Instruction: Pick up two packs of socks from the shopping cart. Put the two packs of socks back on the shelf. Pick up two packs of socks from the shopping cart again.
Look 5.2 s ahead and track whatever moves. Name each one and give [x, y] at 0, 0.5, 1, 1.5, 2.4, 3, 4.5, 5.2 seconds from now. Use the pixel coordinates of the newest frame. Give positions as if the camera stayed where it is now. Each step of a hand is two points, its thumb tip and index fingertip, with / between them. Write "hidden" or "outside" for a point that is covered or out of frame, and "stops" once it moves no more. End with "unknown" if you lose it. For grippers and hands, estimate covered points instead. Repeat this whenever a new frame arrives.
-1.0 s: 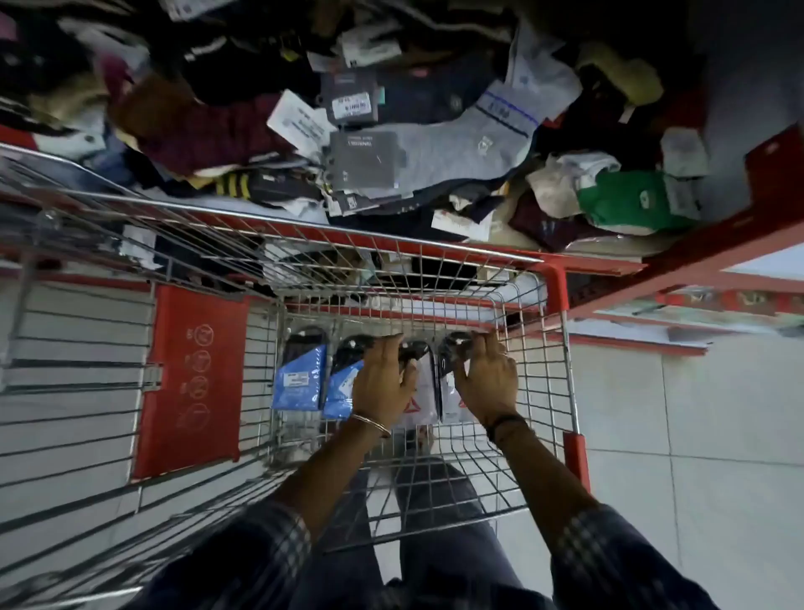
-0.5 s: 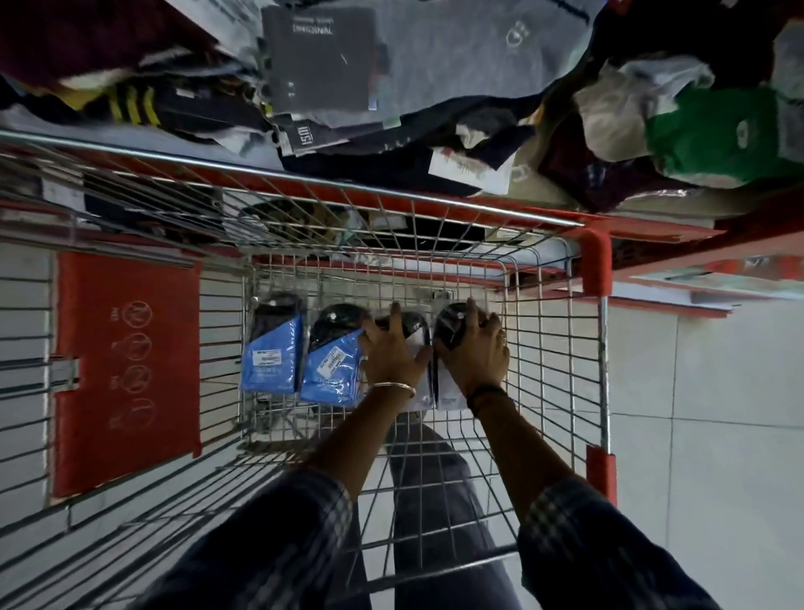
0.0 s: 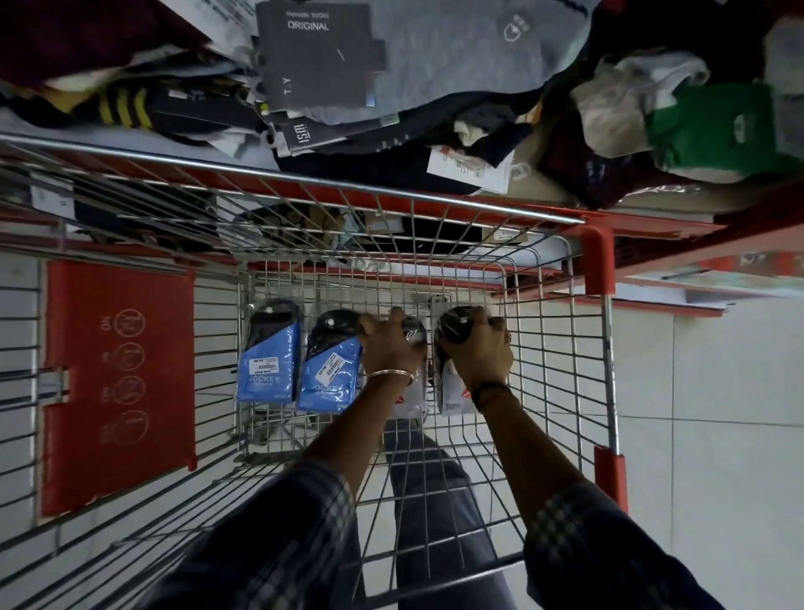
grey and black sock pack: [407, 366] [396, 321] [287, 56] hidden hidden hidden hidden hidden
grey and black sock pack: [460, 358] [478, 323] [747, 126] hidden hidden hidden hidden hidden
blue and black sock pack: [332, 362] [332, 362] [332, 362] hidden hidden hidden [341, 357] [352, 351]
left hand: [422, 342]/[402, 318] [416, 325]/[390, 287] unknown
right hand: [442, 336]/[471, 314] [457, 323]/[504, 276] [626, 138]/outside unknown

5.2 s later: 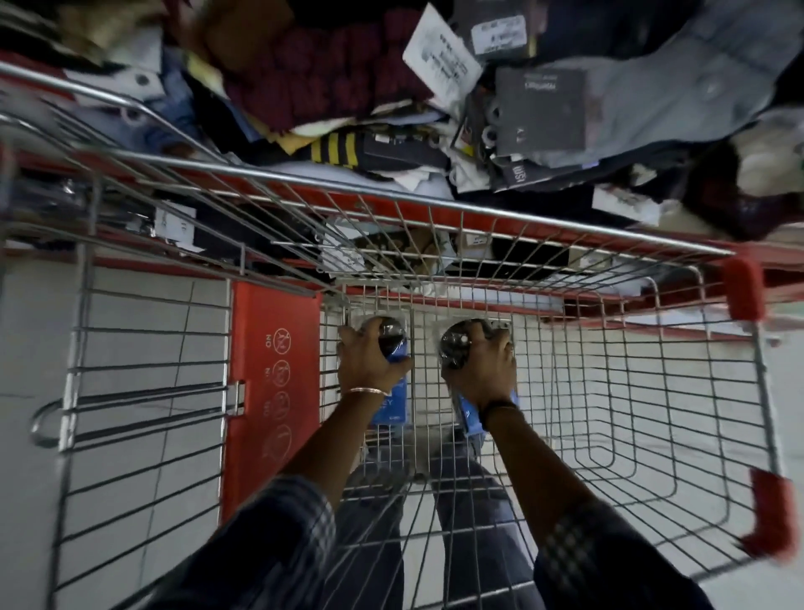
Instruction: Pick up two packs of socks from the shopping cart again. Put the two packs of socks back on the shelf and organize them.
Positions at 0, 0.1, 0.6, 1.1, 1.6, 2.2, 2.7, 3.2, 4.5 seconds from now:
blue and black sock pack: [387, 369] [388, 361] [400, 295] hidden hidden hidden hidden hidden hidden
blue and black sock pack: [469, 372] [473, 362] [548, 291] hidden hidden hidden hidden hidden hidden
left hand: [407, 362]/[379, 322] [412, 357]/[379, 314] [451, 313]/[369, 215] unknown
right hand: [447, 370]/[469, 329] [450, 360]/[478, 317] [482, 290]/[580, 220] unknown

